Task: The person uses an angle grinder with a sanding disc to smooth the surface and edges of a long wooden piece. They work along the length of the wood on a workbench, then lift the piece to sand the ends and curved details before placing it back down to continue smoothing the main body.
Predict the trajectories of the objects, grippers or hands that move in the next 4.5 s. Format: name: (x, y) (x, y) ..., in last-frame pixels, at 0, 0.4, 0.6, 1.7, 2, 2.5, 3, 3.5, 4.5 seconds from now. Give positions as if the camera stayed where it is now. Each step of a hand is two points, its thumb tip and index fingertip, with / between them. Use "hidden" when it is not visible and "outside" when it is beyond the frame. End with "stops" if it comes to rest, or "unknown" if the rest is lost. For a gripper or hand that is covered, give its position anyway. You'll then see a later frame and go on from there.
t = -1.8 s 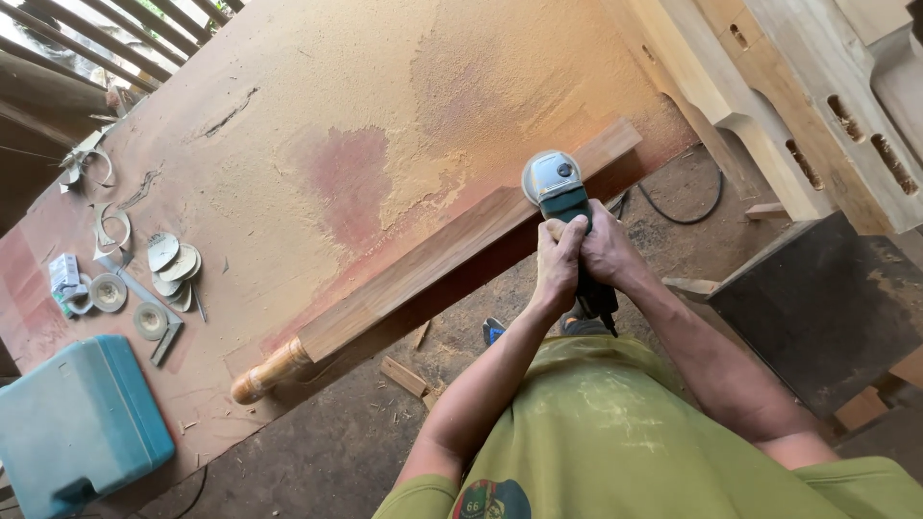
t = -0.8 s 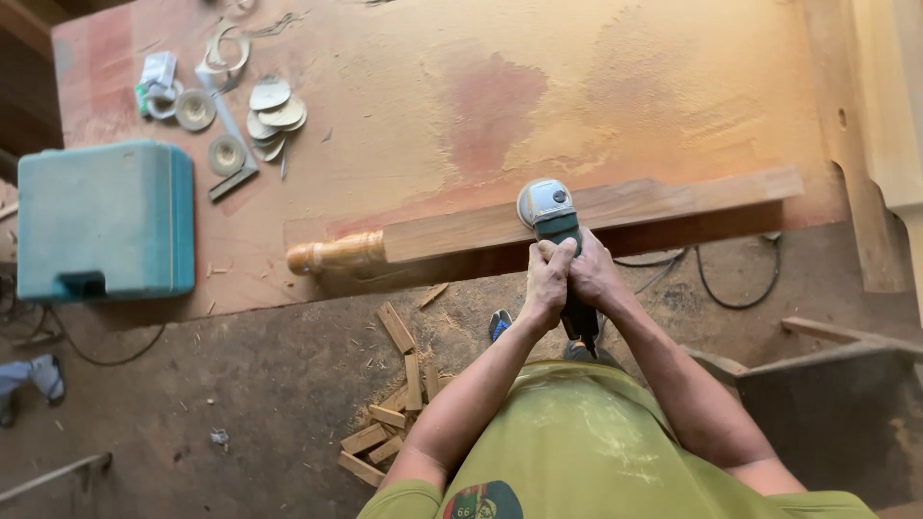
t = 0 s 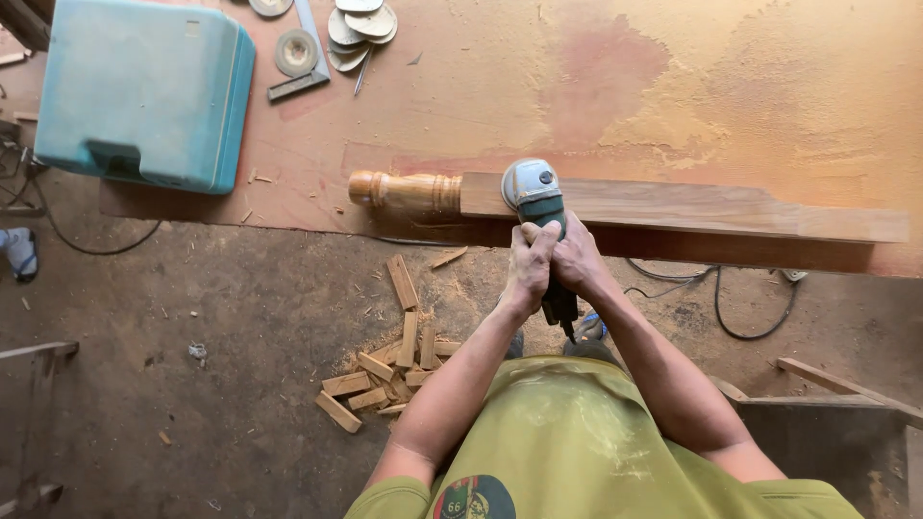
green angle grinder with sanding disc: (544, 216) (493, 213) (480, 218) (537, 239) (566, 245) (601, 246) (520, 222) (517, 215) (590, 223)
left hand: (559, 222)/(546, 232) (504, 219)/(499, 230) (500, 220)/(495, 232) (554, 248)/(546, 254) (579, 254)/(568, 259) (617, 257)/(598, 260) (538, 229)/(524, 239) (532, 225)/(521, 236) (598, 234)/(582, 247)
right hand: (533, 228)/(545, 227) (483, 231)/(497, 222) (470, 233)/(486, 224) (530, 258)/(543, 254) (554, 259)/(570, 259) (590, 258)/(600, 259) (518, 237)/(529, 236) (511, 233)/(522, 227) (590, 234)/(596, 230)

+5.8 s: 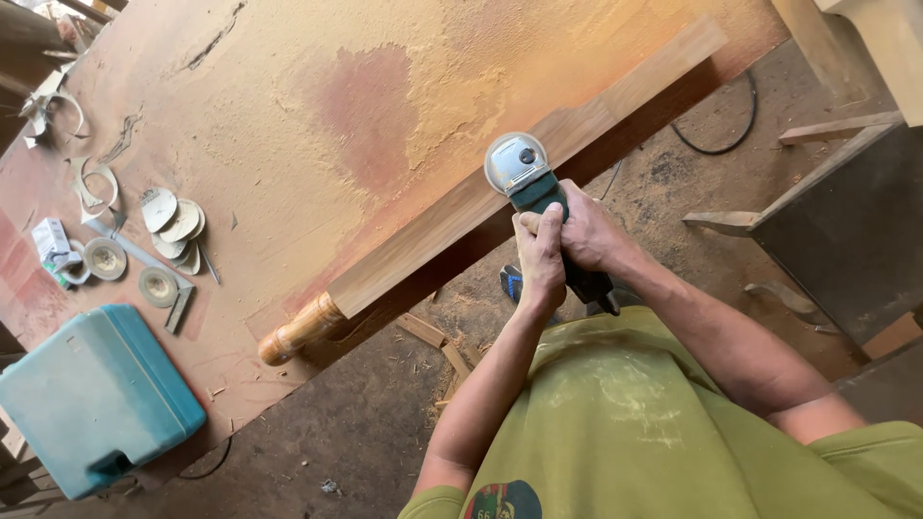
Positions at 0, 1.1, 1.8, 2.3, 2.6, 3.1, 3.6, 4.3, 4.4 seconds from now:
green angle grinder with sanding disc: (539, 199) (543, 209) (442, 286) (537, 226) (607, 213) (573, 216) (479, 248) (514, 218) (527, 209)
long wooden leg with turned end: (498, 186) (498, 186) (498, 186) (470, 187) (476, 186) (460, 210) stops
left hand: (554, 206)/(545, 221) (559, 217)/(547, 231) (452, 292)/(459, 309) (437, 254)/(421, 213) (451, 251)/(442, 227) (439, 271)/(394, 234) (493, 241)/(491, 239) (530, 219)/(522, 217) (542, 207)/(536, 211)
right hand: (536, 218)/(540, 203) (542, 230)/(544, 214) (439, 311)/(453, 288) (511, 250)/(535, 236) (570, 236)/(591, 222) (549, 239)/(575, 229) (470, 269)/(486, 256) (511, 239)/(523, 227) (523, 227)/(533, 214)

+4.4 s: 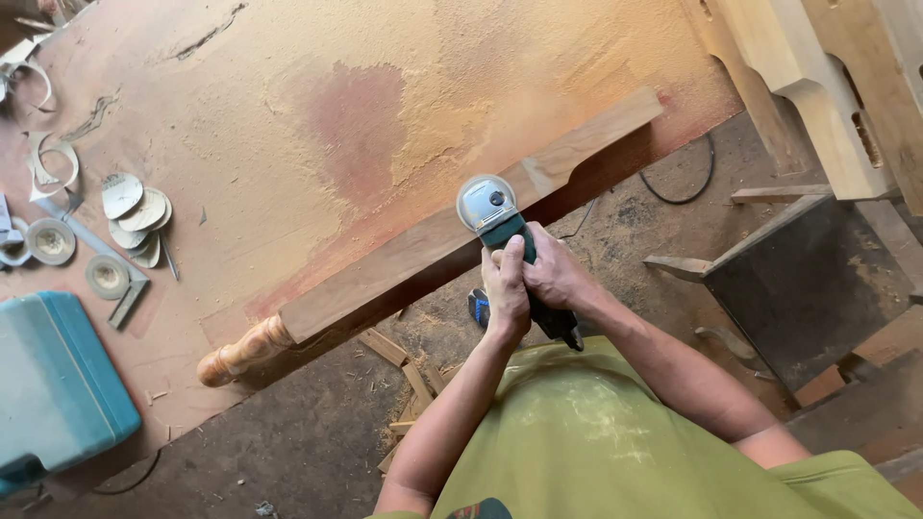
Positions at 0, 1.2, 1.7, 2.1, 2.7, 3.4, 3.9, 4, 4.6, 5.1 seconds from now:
green angle grinder with sanding disc: (506, 236) (523, 227) (521, 246) (470, 277) (420, 307) (418, 315) (467, 288) (479, 281) (524, 257) (564, 234)
left hand: (520, 236)/(514, 239) (537, 224)/(529, 231) (533, 244)/(526, 252) (478, 275)/(478, 281) (425, 309)/(431, 311) (421, 316)/(427, 311) (475, 289)/(476, 291) (487, 282)/(487, 287) (534, 256)/(529, 264) (576, 233)/(565, 242)
right hand: (501, 254)/(511, 242) (520, 247)/(527, 236) (517, 260)/(526, 254) (463, 294)/(476, 283) (414, 324)/(428, 312) (414, 334)/(430, 318) (462, 304)/(475, 295) (473, 298)/(486, 289) (520, 274)/(530, 263) (555, 250)/(564, 241)

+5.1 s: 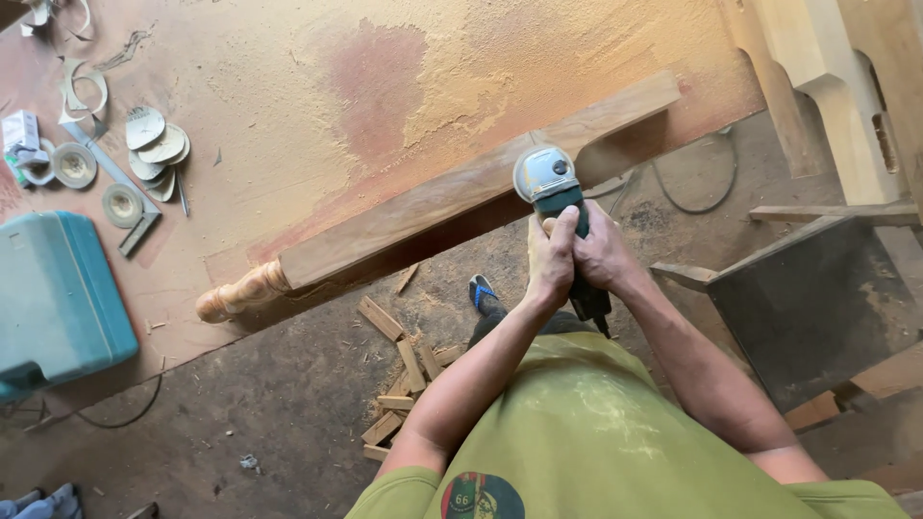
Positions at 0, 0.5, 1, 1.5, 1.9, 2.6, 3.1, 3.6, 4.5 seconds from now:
green angle grinder with sanding disc: (561, 208) (532, 190) (439, 223) (380, 247) (352, 261) (290, 290) (306, 287) (305, 299) (344, 291)
left hand: (572, 206)/(562, 217) (540, 192)/(531, 206) (441, 224)/(446, 236) (377, 248)/(389, 258) (348, 262)/(363, 271) (279, 292)/(303, 296) (301, 289)/(322, 293) (295, 299)/(315, 300) (337, 295)/(350, 290)
right hand: (550, 222)/(561, 217) (518, 204)/(531, 202) (431, 237)/(450, 238) (374, 263)/(398, 260) (347, 276)/(372, 272) (287, 302)/(314, 295) (295, 304)/(322, 296) (301, 317)/(325, 305) (339, 309)/(359, 294)

